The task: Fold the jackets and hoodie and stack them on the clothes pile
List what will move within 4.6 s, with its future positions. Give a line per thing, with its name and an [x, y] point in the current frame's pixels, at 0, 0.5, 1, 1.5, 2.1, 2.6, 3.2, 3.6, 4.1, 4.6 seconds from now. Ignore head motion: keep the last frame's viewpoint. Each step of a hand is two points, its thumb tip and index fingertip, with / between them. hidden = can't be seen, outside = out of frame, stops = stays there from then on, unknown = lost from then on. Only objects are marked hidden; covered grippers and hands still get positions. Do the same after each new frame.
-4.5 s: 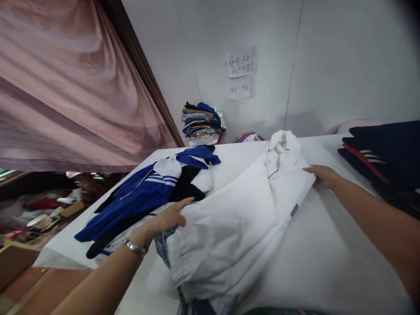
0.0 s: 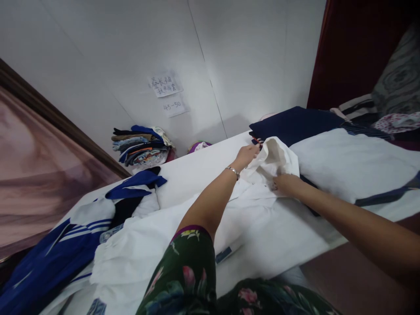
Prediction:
white hoodie with denim trim: [215, 231] [188, 225] [189, 227] [190, 228] [179, 242] [177, 251] [186, 243] [186, 243] [194, 238] [191, 242]
left hand: [259, 147]/[259, 156] [256, 177]/[255, 181] [253, 184]/[254, 181] [262, 199]/[261, 194] [188, 210]/[207, 204] [185, 228]/[190, 224] [179, 242]/[183, 224] [190, 223]/[191, 207] [200, 224]/[202, 214] [208, 226]/[207, 214]
right hand: [273, 188]/[275, 185] [274, 182]/[272, 182] [266, 185]/[258, 175] [282, 170]/[291, 150] [213, 227]/[198, 223] [203, 250]/[191, 250] [212, 198]/[209, 187] [214, 205]/[213, 196] [228, 191]/[228, 184] [257, 198]/[257, 188]

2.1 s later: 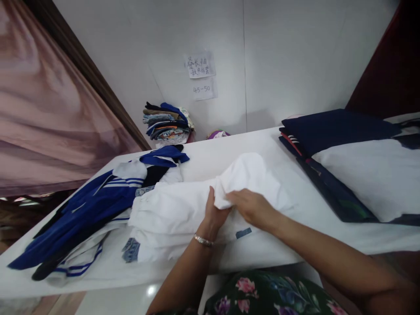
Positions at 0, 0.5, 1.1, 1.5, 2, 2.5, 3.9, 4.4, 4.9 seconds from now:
white hoodie with denim trim: [207, 208] [204, 215] [207, 213] [208, 213] [212, 212] [211, 214] [259, 203] [255, 205] [255, 201]
left hand: [215, 184]/[232, 184] [215, 198]/[217, 196] [203, 210]/[207, 196] [216, 196]/[219, 183] [220, 201]/[222, 192] [231, 203]/[231, 192] [258, 215]/[255, 199] [198, 211]/[195, 201] [197, 186]/[198, 182]
right hand: [240, 203]/[227, 197] [228, 221]/[217, 218] [236, 179]/[233, 170] [236, 187]/[234, 179] [252, 177]/[251, 171] [280, 190]/[281, 182] unknown

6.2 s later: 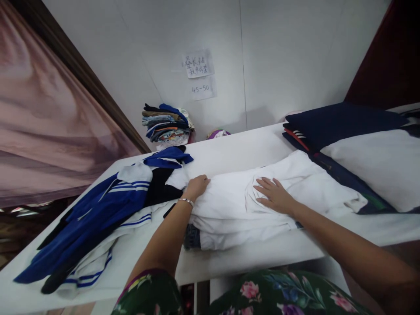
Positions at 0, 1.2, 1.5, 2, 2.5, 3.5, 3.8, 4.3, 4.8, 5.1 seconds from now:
left hand: [209, 179]/[208, 181] [258, 203]/[258, 191] [257, 203]/[256, 193] [267, 204]/[265, 190] [265, 206]/[264, 192] [268, 207]/[264, 193] [269, 208]/[265, 193] [214, 201]/[210, 193] [198, 202]/[193, 194] [190, 204]/[181, 200]
right hand: [258, 200]/[254, 188] [308, 201]/[304, 189] [291, 193]/[287, 178] [278, 197]/[275, 184] [289, 172]/[288, 165] [307, 185]/[302, 173] [273, 195]/[270, 182] [276, 196]/[271, 182] [275, 194]/[271, 179] [263, 203]/[256, 188]

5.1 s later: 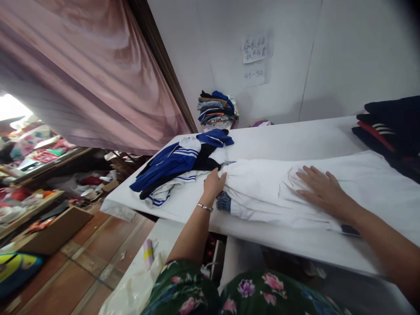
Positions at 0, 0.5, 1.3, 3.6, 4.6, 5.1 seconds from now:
white hoodie with denim trim: [305, 192] [305, 192] [301, 192] [365, 196] [350, 192] [349, 192]
left hand: [226, 174]/[219, 170] [234, 172]/[228, 169] [237, 173]/[237, 167] unknown
right hand: [300, 193]/[295, 177] [294, 198]/[291, 184] [288, 192]/[285, 179] outside [405, 178]/[396, 168] [352, 172]/[354, 160]

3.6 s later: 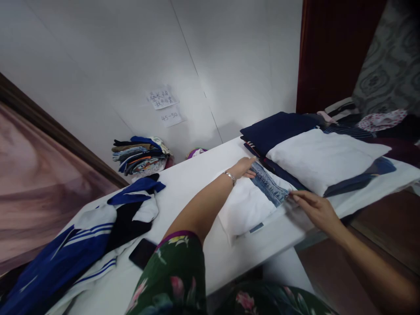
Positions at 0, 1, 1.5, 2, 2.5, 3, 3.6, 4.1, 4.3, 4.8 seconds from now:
white hoodie with denim trim: [253, 201] [252, 198] [251, 198] [251, 199] [249, 200] [252, 197] [223, 213] [230, 213] stops
right hand: [293, 197]/[287, 194] [268, 175]/[265, 169] [247, 183]/[247, 172] [262, 158]/[256, 161] [274, 192]/[270, 180] [265, 180]/[266, 168] [236, 205]/[238, 190] [222, 180]/[227, 179] [225, 181]/[234, 182] [227, 183]/[233, 176]

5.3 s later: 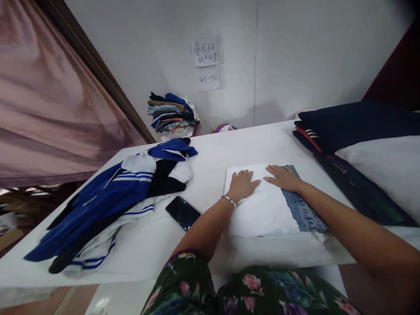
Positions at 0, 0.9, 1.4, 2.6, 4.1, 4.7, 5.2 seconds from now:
white hoodie with denim trim: [270, 201] [266, 199] [267, 200] [270, 198] [272, 170] [272, 196] [270, 197]
left hand: [260, 182]/[256, 175] [238, 238]/[241, 212] [236, 238]/[241, 212] [244, 195]/[243, 184] [221, 153]/[225, 160] [242, 179]/[231, 169] [251, 193]/[240, 179]
right hand: [265, 178]/[264, 170] [312, 227]/[291, 215] [311, 233]/[295, 216] [290, 192]/[288, 179] [299, 149]/[290, 155] [292, 173]/[292, 164] [278, 185]/[275, 169]

